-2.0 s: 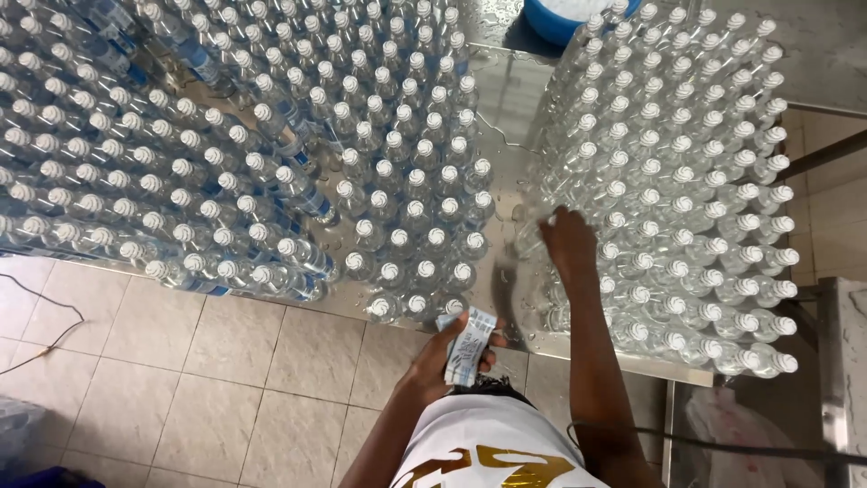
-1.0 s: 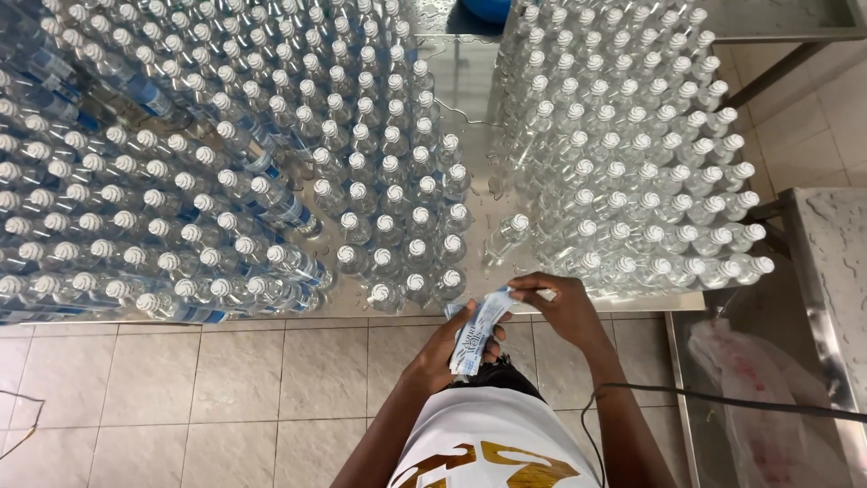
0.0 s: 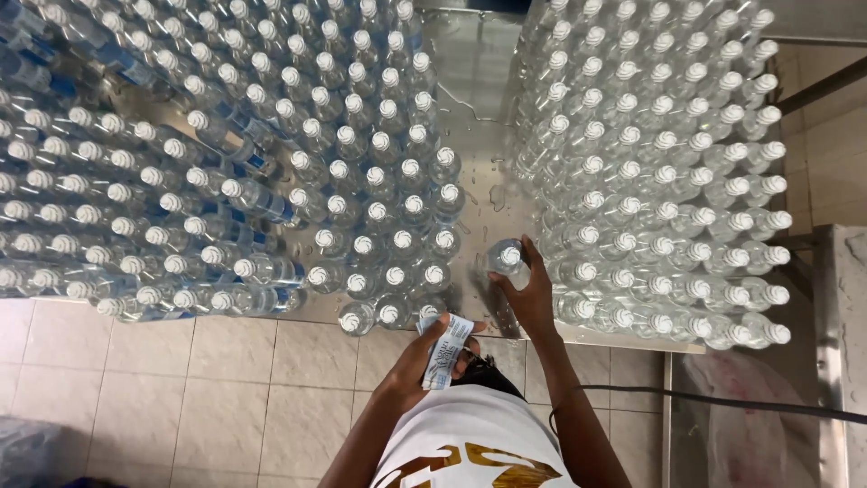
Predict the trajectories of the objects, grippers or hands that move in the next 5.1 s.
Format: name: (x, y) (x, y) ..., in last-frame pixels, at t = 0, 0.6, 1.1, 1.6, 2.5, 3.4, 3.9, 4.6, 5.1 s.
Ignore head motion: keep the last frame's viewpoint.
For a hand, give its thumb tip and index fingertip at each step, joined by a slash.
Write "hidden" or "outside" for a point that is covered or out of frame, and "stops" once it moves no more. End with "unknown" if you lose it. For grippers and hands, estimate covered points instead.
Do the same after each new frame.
stack of blue and white label sleeves: (446, 352) (426, 351) (394, 350) (411, 335) (434, 348) (411, 357) (404, 333) (416, 345) (420, 333)
clear water bottle with white cap: (501, 260) (496, 249) (456, 138) (445, 121) stops
clear water bottle with white cap: hidden hidden hidden hidden hidden (539, 145) (487, 236) (473, 247) (473, 247)
blue and white label sleeve: (508, 266) (493, 255) (457, 152) hidden hidden hidden hidden hidden hidden
left hand: (445, 315)/(483, 326) (424, 315)/(464, 328) (390, 317)/(436, 326) (410, 301)/(452, 314) (445, 317)/(478, 339) (414, 324)/(459, 334) (399, 296)/(451, 309) (429, 308)/(456, 327) (426, 293)/(463, 313)
right hand: (493, 275)/(527, 237) (487, 267)/(490, 255) (461, 175)/(457, 151) (494, 252)/(487, 248) (671, 433)/(660, 420) (538, 129)/(566, 116) (487, 228)/(506, 216) (438, 322)/(442, 296) (500, 251)/(499, 232)

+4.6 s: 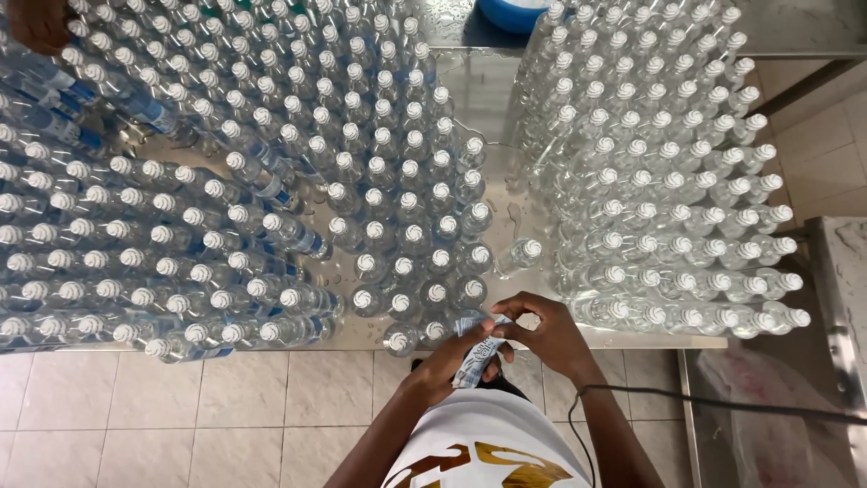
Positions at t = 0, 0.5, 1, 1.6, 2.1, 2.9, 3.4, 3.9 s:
stack of blue and white label sleeves: (475, 355) (476, 344) (473, 349) (463, 357) (446, 374) (458, 322) (473, 327) (487, 344)
clear water bottle with white cap: hidden hidden hidden hidden hidden (558, 116) (536, 187) (534, 224)
blue and white label sleeve: hidden (530, 274) (525, 254) (515, 259) (510, 245) hidden hidden hidden
left hand: (488, 318)/(511, 335) (481, 304)/(513, 322) (475, 312)/(508, 321) (462, 322)/(496, 328) (445, 339)/(482, 343) (440, 289)/(483, 286) (467, 288)/(511, 298) (496, 305)/(524, 323)
right hand: (494, 332)/(493, 307) (546, 258)/(543, 241) (548, 260)/(540, 238) (504, 274)/(536, 232) (496, 261)/(515, 238) (547, 121)/(557, 107) (536, 177)/(546, 169) (506, 327)/(501, 299)

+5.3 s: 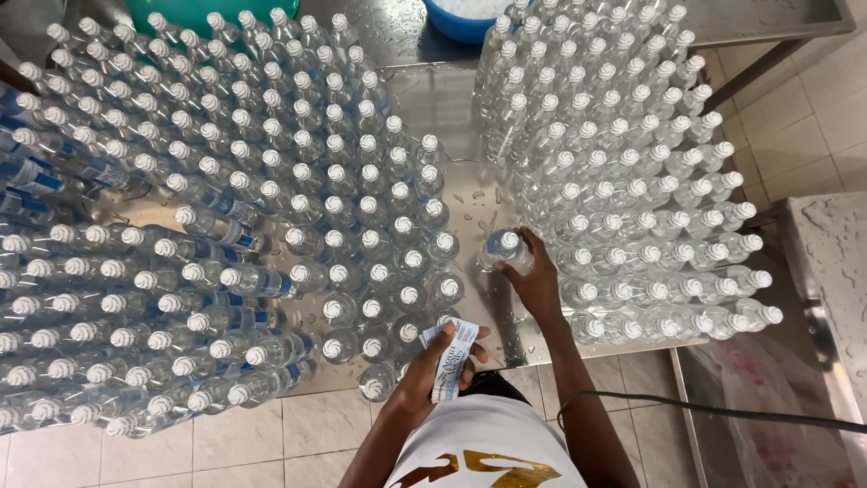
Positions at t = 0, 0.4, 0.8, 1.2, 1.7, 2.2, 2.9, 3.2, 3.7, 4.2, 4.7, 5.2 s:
stack of blue and white label sleeves: (452, 359) (445, 355) (426, 341) (413, 337) (427, 332) (459, 328) (451, 345) (452, 346) (449, 342) (438, 344) (435, 340) (410, 332)
clear water bottle with white cap: (501, 249) (498, 246) (477, 175) (414, 113) stops
clear water bottle with white cap: hidden hidden hidden hidden (507, 127) (487, 229) (487, 235) (487, 235) (487, 235) (489, 226) (482, 229) (456, 117)
blue and white label sleeve: (508, 248) (496, 251) (473, 187) (418, 134) hidden hidden hidden hidden hidden hidden hidden hidden
blue and white label sleeve: hidden hidden hidden hidden hidden hidden (487, 288) (492, 218) (492, 229) (494, 227) (482, 234) (458, 134)
left hand: (449, 326)/(488, 331) (437, 322)/(476, 324) (414, 309)/(455, 307) (396, 309)/(434, 300) (408, 301)/(455, 298) (453, 295)/(495, 299) (446, 313)/(485, 318) (446, 313)/(485, 316) (442, 310)/(482, 314) (432, 311)/(471, 314) (426, 308)/(466, 310) (391, 303)/(434, 298)
right hand: (496, 264)/(524, 228) (479, 266)/(498, 247) (462, 202)/(481, 177) (428, 147)/(422, 127) (504, 108)/(516, 107) (484, 229)/(498, 205) (502, 269)/(495, 261) (509, 206)/(502, 194) (504, 241)/(511, 212) (483, 237)/(518, 202) (467, 249)/(485, 232) (445, 150)/(468, 126)

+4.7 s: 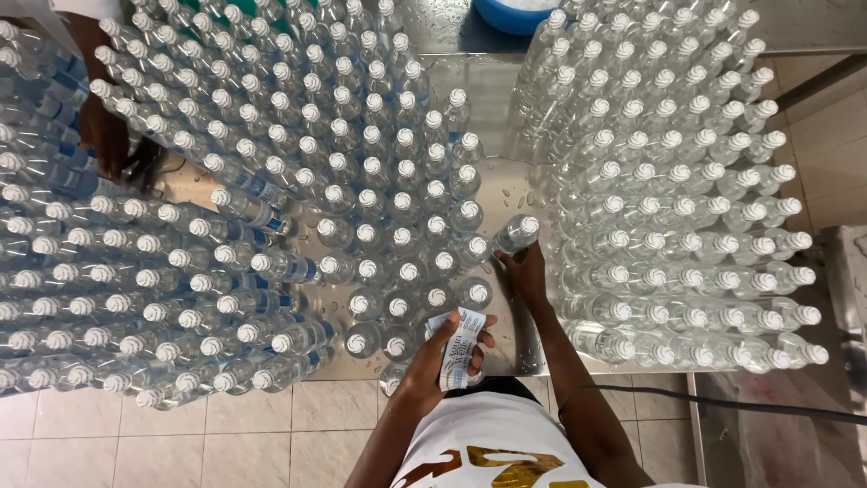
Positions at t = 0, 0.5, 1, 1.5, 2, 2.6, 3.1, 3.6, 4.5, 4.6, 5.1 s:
stack of blue and white label sleeves: (461, 348) (434, 336) (424, 333) (440, 347) (443, 350) (449, 353) (483, 370) (472, 366) (447, 364) (445, 359) (436, 328)
clear water bottle with white cap: (515, 236) (498, 117) (417, 26) stops
clear water bottle with white cap: hidden hidden hidden (543, 114) (517, 247) (524, 270) (524, 270) (524, 270) (517, 233) (514, 208) (466, 72)
blue and white label sleeve: (511, 239) (495, 132) hidden hidden hidden hidden hidden hidden hidden hidden hidden
blue and white label sleeve: hidden hidden hidden hidden hidden hidden hidden (531, 249) (512, 236) (510, 213) (464, 91)
left hand: (455, 316)/(494, 320) (418, 306)/(460, 303) (402, 313)/(446, 305) (421, 318)/(475, 316) unknown
right hand: (495, 253)/(515, 236) (480, 147)/(506, 124) (433, 87)/(437, 52) (545, 102)/(555, 94) (520, 239)/(525, 228) (515, 293)/(512, 271) (500, 339)/(501, 314) (552, 251)/(555, 234) (497, 252)/(519, 230) (497, 230)/(516, 205) (466, 99)/(467, 75)

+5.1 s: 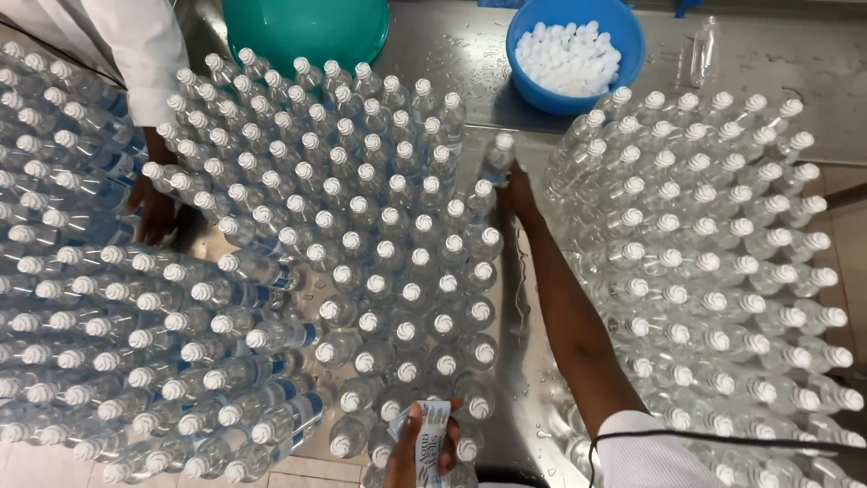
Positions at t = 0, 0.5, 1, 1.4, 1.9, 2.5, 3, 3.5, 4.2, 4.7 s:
stack of blue and white label sleeves: (431, 441) (437, 440) (465, 461) outside (476, 487) (464, 478) (473, 473) (468, 459) (452, 438) (444, 431)
clear water bottle with white cap: (497, 159) (465, 143) stops
clear water bottle with white cap: hidden (574, 171) (537, 302) (539, 383) (539, 383) (539, 383) (534, 357) (529, 316) (524, 212) (470, 173)
blue and white label sleeve: hidden hidden hidden hidden (511, 452) (545, 361) (530, 352) (524, 317) (519, 221) hidden
left hand: (413, 409)/(461, 403) (418, 406)/(467, 398) (466, 433)/(503, 425) (483, 459)/(521, 467) (481, 458)/(513, 452) (464, 448)/(500, 449) (476, 442)/(509, 446) (467, 424)/(503, 425) (443, 406)/(483, 405) (428, 402)/(468, 392)
right hand: (495, 179)/(498, 156) (578, 149)/(597, 137) (545, 285)/(553, 275) (505, 440)/(505, 407) (534, 438)/(531, 423) (563, 376)/(565, 352) (526, 369)/(554, 337) (513, 334)/(537, 310) (518, 237)/(524, 218) (505, 191)/(486, 172)

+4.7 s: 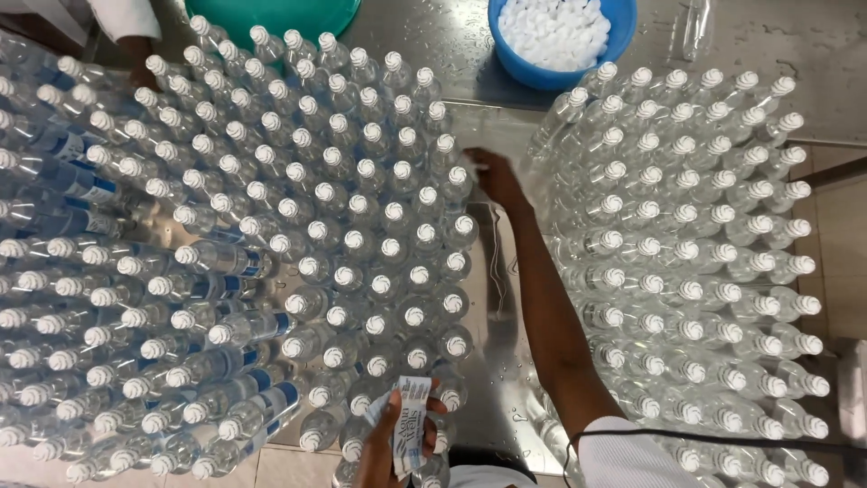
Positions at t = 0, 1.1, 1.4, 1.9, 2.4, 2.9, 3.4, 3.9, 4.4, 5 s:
stack of blue and white label sleeves: (409, 423) (443, 486) outside (448, 483) (449, 476) (441, 478) (420, 487) (400, 479) (406, 426) (409, 420)
clear water bottle with white cap: (562, 117) (508, 365) (507, 393) (507, 393) (507, 393) (509, 382) (508, 358) (503, 249) (476, 104) (453, 75)
clear water bottle with white cap: hidden hidden hidden hidden hidden hidden hidden (593, 91) (593, 91) (590, 69)
blue and white label sleeve: hidden hidden hidden (487, 452) (524, 378) (519, 366) (506, 348) (499, 249) (473, 117) hidden
left hand: (393, 396)/(435, 383) (438, 455)/(485, 458) (452, 468)/(480, 473) (454, 454)/(486, 447) (452, 451)/(486, 449) (446, 452)/(480, 453) (417, 460)/(457, 456) (392, 454)/(438, 442) (386, 414)/(432, 399) (390, 405)/(433, 393)
right hand: (481, 172)/(461, 152) (514, 364)/(523, 343) (468, 475)/(478, 431) (512, 439)/(511, 425) (546, 364)/(544, 346) (507, 382)/(550, 349) (494, 366)/(512, 343) (487, 263)/(509, 235) (460, 137)/(484, 103) (578, 55)/(588, 35)

